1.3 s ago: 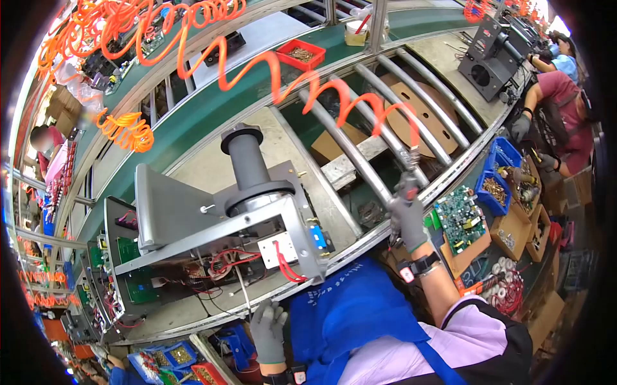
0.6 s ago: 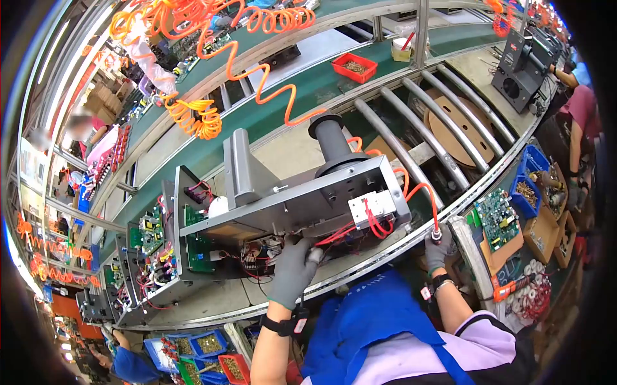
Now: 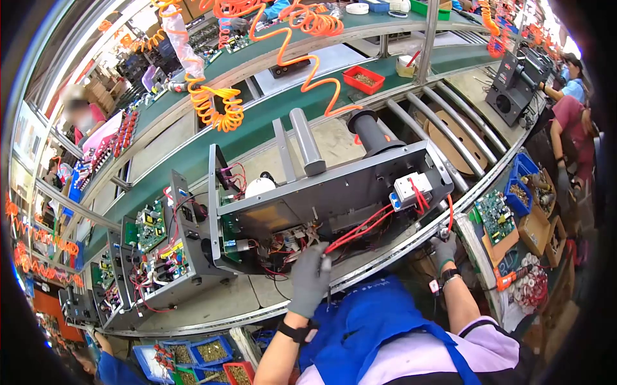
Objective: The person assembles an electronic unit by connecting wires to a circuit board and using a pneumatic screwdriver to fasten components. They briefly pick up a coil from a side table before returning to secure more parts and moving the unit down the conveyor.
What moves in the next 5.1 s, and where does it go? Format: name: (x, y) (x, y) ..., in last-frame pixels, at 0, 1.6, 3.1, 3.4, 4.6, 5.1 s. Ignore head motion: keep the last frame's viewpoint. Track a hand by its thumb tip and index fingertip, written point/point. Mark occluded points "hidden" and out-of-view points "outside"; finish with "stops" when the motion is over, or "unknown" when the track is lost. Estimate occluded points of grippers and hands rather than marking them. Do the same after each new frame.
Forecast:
gray metal electronic unit chassis: (323, 207) (330, 210) (312, 184) (313, 164) (311, 191) (314, 193)
left hand: (331, 261)/(325, 244) (258, 275)/(249, 264) (231, 235)/(229, 234) (226, 222)/(219, 217) (239, 216)/(238, 218) (245, 223)/(231, 222)
right hand: (431, 241)/(446, 230) (394, 238)/(391, 235) (390, 67)/(380, 62) (393, 133)/(392, 99) (389, 179)/(388, 154) (407, 194)/(403, 174)

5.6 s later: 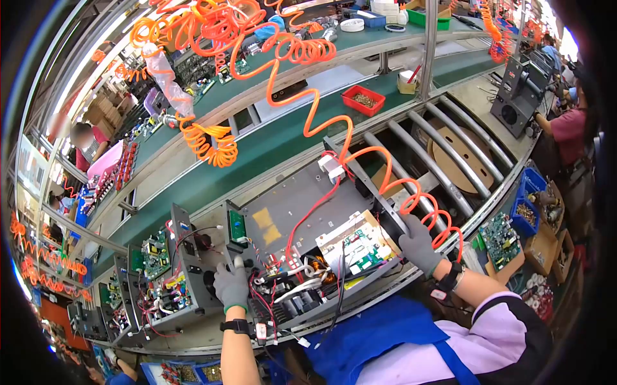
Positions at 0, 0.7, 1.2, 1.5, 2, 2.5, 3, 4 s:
left hand: (240, 261)/(222, 265) (242, 271)/(224, 268) (301, 337)/(269, 332) (245, 348)/(214, 341) (301, 286)/(285, 265) (263, 302)/(270, 294) (342, 288)/(341, 270) (314, 289)/(309, 279)
right hand: (405, 235)/(401, 215) (399, 237)/(401, 217) (403, 241)/(400, 217) (405, 240)/(399, 214) (354, 270)/(335, 268) (332, 210)/(329, 207) (316, 259)/(295, 248) (360, 276)/(361, 265)

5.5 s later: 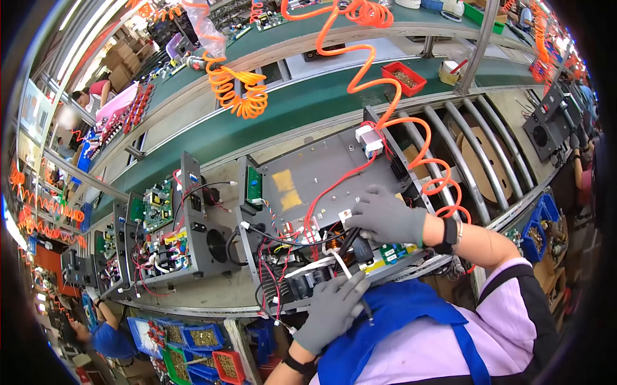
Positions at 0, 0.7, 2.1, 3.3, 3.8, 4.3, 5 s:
left hand: (362, 303)/(367, 281) (376, 278)/(365, 270) (349, 284)/(348, 268) unknown
right hand: (366, 235)/(350, 225) (397, 273)/(381, 262) (343, 282)/(344, 270) unknown

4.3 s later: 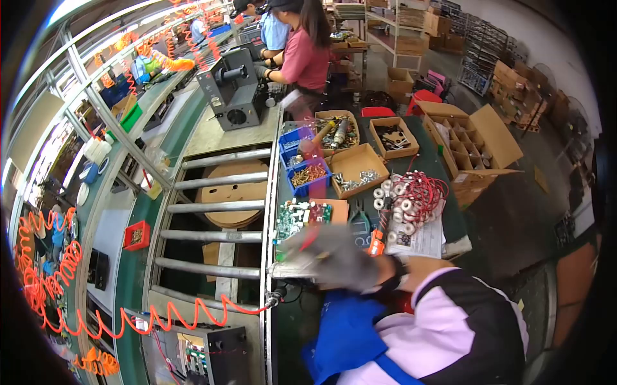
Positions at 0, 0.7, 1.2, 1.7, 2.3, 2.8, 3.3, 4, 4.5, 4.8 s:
white ring coil with red wire: hidden outside (192, 369) (218, 374) outside outside stops

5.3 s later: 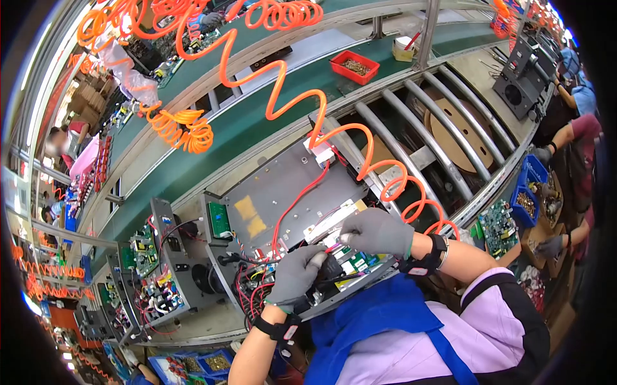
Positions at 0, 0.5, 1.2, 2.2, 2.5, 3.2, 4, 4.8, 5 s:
small circuit board with red and blue components: hidden hidden hidden hidden hidden (236, 367) (361, 241) stops
left hand: (324, 255)/(324, 249) (333, 258)/(329, 251) outside outside outside (221, 373)/(216, 367) (304, 306)/(297, 299) (299, 315)/(291, 309) (251, 350)/(231, 347)
right hand: (344, 238)/(348, 237) (357, 240)/(346, 237) (326, 257)/(313, 236) (218, 381)/(202, 368) (247, 370)/(232, 358) (242, 373)/(220, 349) (370, 247)/(355, 233) (369, 249)/(360, 233) (361, 250)/(342, 231)

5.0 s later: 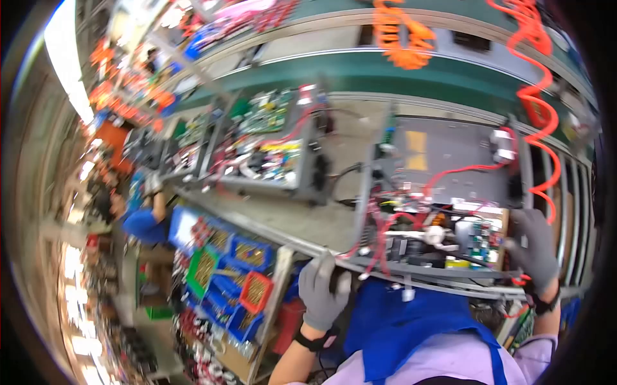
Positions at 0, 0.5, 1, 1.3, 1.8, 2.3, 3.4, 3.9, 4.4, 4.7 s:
thin metal hand driver: (228, 272) (219, 273) (209, 265) (365, 303) (559, 222) (538, 199) (540, 221) (538, 230) (532, 231) (516, 278)
left hand: (346, 272)/(332, 257) (230, 269)/(229, 273) (213, 262)/(216, 263) (351, 292)/(363, 284) (443, 255)/(428, 224) (446, 248)/(432, 227) (442, 249)/(432, 247) unknown
right hand: (513, 245)/(516, 219) (454, 282)/(466, 253) (397, 289)/(409, 260) (358, 326)/(375, 282) (566, 208)/(541, 229) (537, 181)/(527, 213) (543, 207)/(525, 238) (540, 215)/(524, 249) (533, 223)/(518, 254) (513, 277)/(503, 282)

